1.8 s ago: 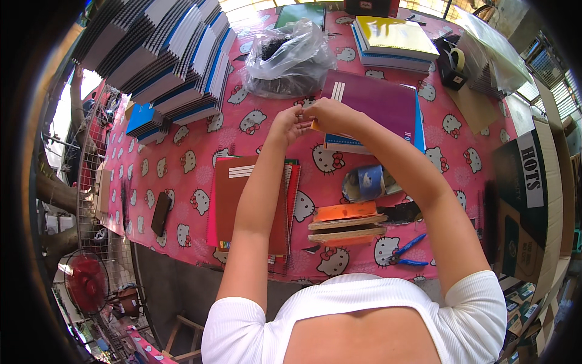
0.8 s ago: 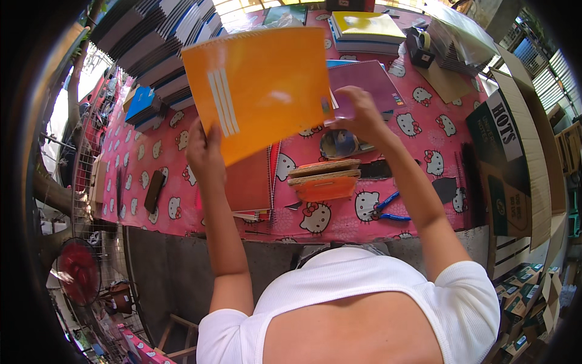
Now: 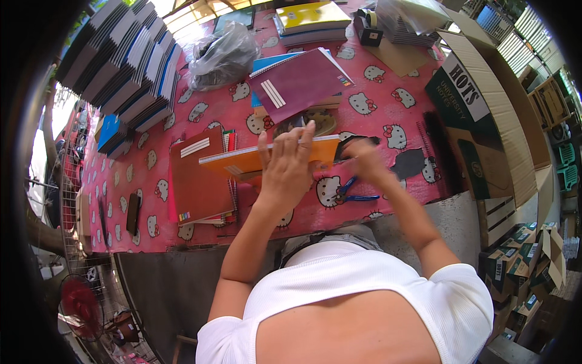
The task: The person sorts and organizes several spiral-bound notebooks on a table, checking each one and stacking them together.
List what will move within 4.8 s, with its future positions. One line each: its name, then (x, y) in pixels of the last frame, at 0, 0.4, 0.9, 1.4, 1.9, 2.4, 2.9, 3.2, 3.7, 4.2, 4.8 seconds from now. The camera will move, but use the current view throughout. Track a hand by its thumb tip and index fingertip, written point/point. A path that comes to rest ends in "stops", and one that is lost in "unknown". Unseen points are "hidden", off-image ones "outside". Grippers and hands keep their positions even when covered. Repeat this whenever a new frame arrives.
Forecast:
orange notebook: (259, 158) (259, 160) (259, 158) (258, 161) (259, 163) (278, 166) (284, 165) (288, 163) (293, 162) (294, 164) (219, 166)
blue slide sandal: (311, 122) (311, 122) (311, 122) (311, 122) (311, 122) (313, 124) (350, 130) (348, 127) (289, 123) (271, 111) (300, 133)
black spiral coil: hidden (377, 149) (354, 142) (345, 146) (342, 149) (367, 158) (372, 162) (349, 161) (321, 154) (304, 157) (220, 173)
left hand: (316, 162)/(308, 125) (319, 141)/(314, 138) (327, 145)/(317, 139) (322, 151)/(316, 143) (318, 156)/(314, 148) (321, 176)/(308, 161) (319, 167)/(307, 158) (297, 163)/(282, 153) (266, 161)/(246, 153) (230, 156)/(217, 144) (220, 236)/(196, 235)
right hand: (350, 159)/(347, 151) (368, 149)/(364, 134) (350, 145)/(344, 140) (345, 153)/(346, 137) (345, 153)/(345, 141) (331, 131)/(330, 120) (355, 148)/(348, 128) (338, 146)/(324, 123) (311, 133)/(295, 115) (276, 141)/(256, 119) (361, 207)/(362, 180)

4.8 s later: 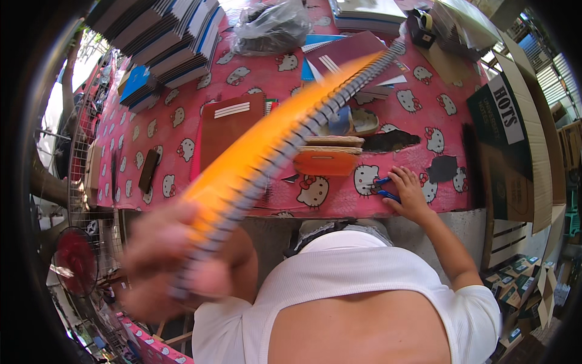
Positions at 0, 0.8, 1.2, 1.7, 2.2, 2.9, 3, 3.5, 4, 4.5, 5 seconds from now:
orange notebook: (273, 136) (296, 146) (264, 124) (219, 146) stops
purple notebook: (350, 55) (350, 55) (350, 55) (345, 66) (355, 21) (338, 74) (328, 116) (328, 135) (320, 136) (323, 139) (321, 143)
blue-handled pliers: (386, 188) (365, 198) (367, 186) (373, 190) stops
black spiral coil: (291, 144) (345, 147) (259, 95) (189, 152) hidden hidden hidden hidden hidden hidden hidden
black spiral coil: hidden hidden hidden hidden hidden hidden hidden (450, 157) (410, 140) (403, 141) (401, 137)
left hand: (283, 220)/(251, 217) (333, 183)/(329, 180) (211, 147)/(201, 161) (175, 157)/(165, 164) (312, 28)/(297, 17) (275, 93)/(263, 81) (269, 128)/(256, 112) (373, 146)/(372, 116) (377, 139)/(371, 131) (380, 146)/(373, 138) (378, 152)/(375, 143)
right hand: (386, 200)/(391, 174) (364, 204)/(371, 181) (364, 201)/(365, 181) (382, 54)/(386, 56) (408, 32)/(414, 29) (380, 124)/(385, 102) (369, 150)/(373, 132) (434, 140)/(440, 134) (410, 142)/(408, 128) (400, 147)/(397, 136) (400, 145)/(394, 135)

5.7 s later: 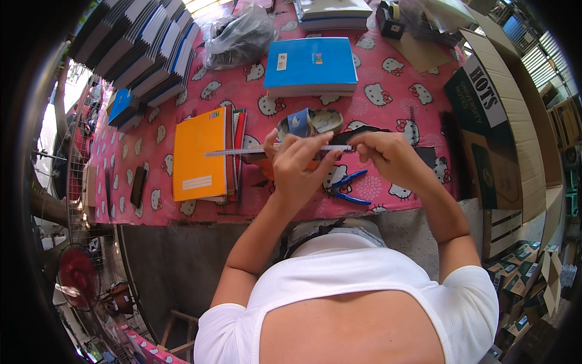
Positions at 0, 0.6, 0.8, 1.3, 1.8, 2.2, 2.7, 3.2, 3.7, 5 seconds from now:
purple notebook: (271, 151) (263, 147) (266, 147) (276, 145) (278, 147) (287, 145) (290, 145) (287, 141) (286, 144) (260, 153)
blue slide sandal: (310, 123) (310, 123) (310, 123) (309, 119) (396, 111) (372, 91) (323, 104) (277, 106) (269, 96) (328, 106)
blue-handled pliers: (344, 188) (344, 188) (344, 188) (344, 188) (344, 188) (344, 188) (344, 188) (344, 188) (344, 188) (319, 196)
black spiral coil: (359, 147) (351, 141) (346, 146) (364, 141) (376, 144) (366, 136) (340, 136) (309, 128) (295, 134) (303, 146)
left hand: (335, 154)/(330, 142) (328, 146)/(323, 136) (330, 153)/(324, 141) (330, 150)/(315, 136) (329, 148)/(311, 141) (315, 142)/(298, 133) (286, 141)/(266, 134) (259, 138)/(233, 129) (229, 146)/(216, 133) (290, 187)/(288, 180)
right hand: (362, 158)/(353, 148) (351, 137)/(353, 132) (346, 147)/(348, 138) (326, 130)/(324, 114) (367, 130)/(356, 103) (353, 120)/(339, 94) (328, 113)/(311, 95) (299, 118)/(280, 95) (279, 113)/(259, 96) (319, 202)/(314, 192)

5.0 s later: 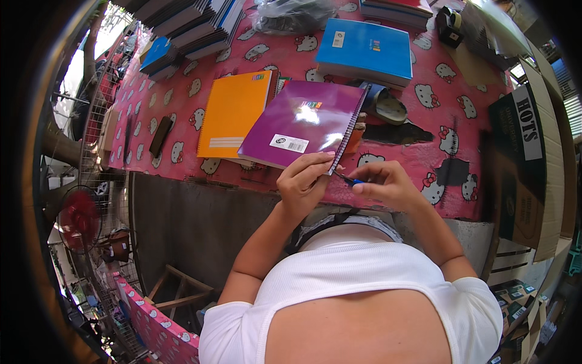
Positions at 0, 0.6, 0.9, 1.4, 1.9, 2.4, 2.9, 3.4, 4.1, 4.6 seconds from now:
orange notebook: (233, 114) (233, 114) (233, 114) (233, 114) (248, 67) (237, 168) hidden hidden hidden hidden
purple notebook: (305, 125) (158, 113) (217, 121) (253, 114) (249, 122) (250, 185) (242, 191) (261, 193) (244, 195) (230, 187)
stack of spiral notebooks with brown cover: (276, 86) (276, 86) (276, 86) (261, 107) (250, 124) (270, 161) (264, 174) (288, 173) (278, 170) (271, 168)
orange wooden notebook holder: (356, 132) (319, 137) (334, 121) (330, 117) stops
black spiral coil: (351, 127) (168, 96) hidden hidden hidden hidden hidden hidden hidden hidden
left hand: (327, 166)/(328, 159) (75, 99)/(82, 99) (261, 54)/(254, 39) (229, 81)/(245, 97) (230, 105)/(235, 92) (222, 158)/(247, 119) (228, 160)/(245, 114) (240, 167)/(266, 129) (200, 137)/(255, 88) (222, 162)/(256, 104)
right hand: (355, 188)/(350, 177) (338, 160)/(333, 132) (348, 118)/(345, 95) (272, 111)/(297, 111) (278, 118)/(303, 110) (254, 225)/(295, 210) (237, 232)/(294, 221) (259, 216)/(291, 209) (258, 213)/(284, 202) (218, 252)/(262, 209)

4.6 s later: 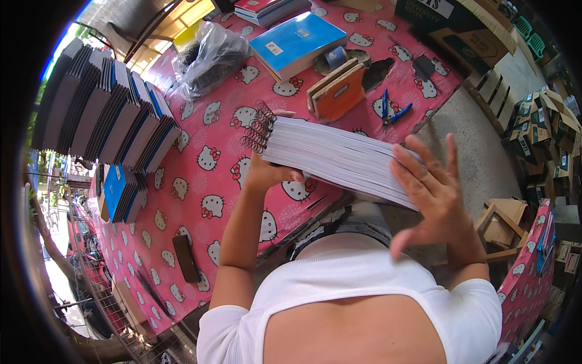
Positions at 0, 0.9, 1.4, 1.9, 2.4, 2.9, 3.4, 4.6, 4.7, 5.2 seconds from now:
purple notebook: (341, 186) (270, 141) (253, 174) (258, 156) stops
light blue notebook: (296, 41) (296, 41) (296, 41) (298, 36) (290, 36) (291, 36) (291, 30) (337, 73) (332, 83) (325, 75)
stack of spiral notebooks with brown cover: (341, 157) (278, 145) (259, 178) (284, 162) stops
orange wooden notebook holder: (337, 90) (337, 90) (333, 93) (351, 100) (356, 82) (353, 74) (365, 54) stops
left hand: (306, 181)/(286, 113) (248, 146)/(247, 144) (228, 171)/(219, 181) (343, 117)/(330, 91) (341, 109)/(340, 89) (344, 107)/(344, 86) (333, 74)/(295, 58) (302, 83)/(281, 76) (304, 85)/(275, 76) (379, 55)/(369, 39)
right hand: (387, 252)/(395, 159) (302, 142)/(315, 125) (317, 86)/(323, 59) (300, 61)/(289, 58) (279, 75)/(268, 74) (283, 72)/(270, 76) (276, 53)/(261, 58) (373, 80)/(373, 72) (369, 90)/(367, 82) (394, 43)/(394, 37)

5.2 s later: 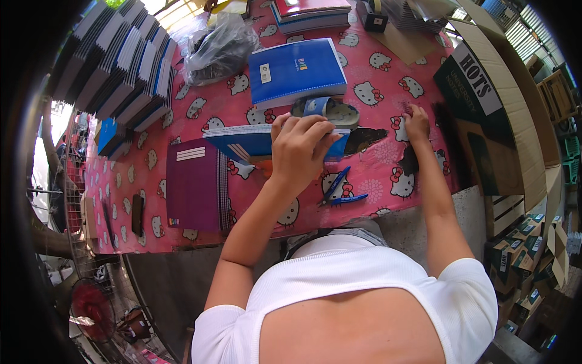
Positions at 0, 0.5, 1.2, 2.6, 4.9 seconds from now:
light blue notebook: (264, 144) (258, 153) (268, 158) (255, 153) (262, 160)
black spiral coil: (407, 111) (356, 137) (352, 151) (334, 138) (359, 149)
left hand: (333, 142)/(331, 118) (330, 153)/(325, 145) (330, 158)/(322, 143) (319, 150)/(308, 126) (314, 163)/(300, 136)
right hand: (402, 112)/(405, 105) (357, 146)/(350, 130) (354, 159)/(349, 149) (340, 138)/(346, 131) (334, 128)/(336, 110)

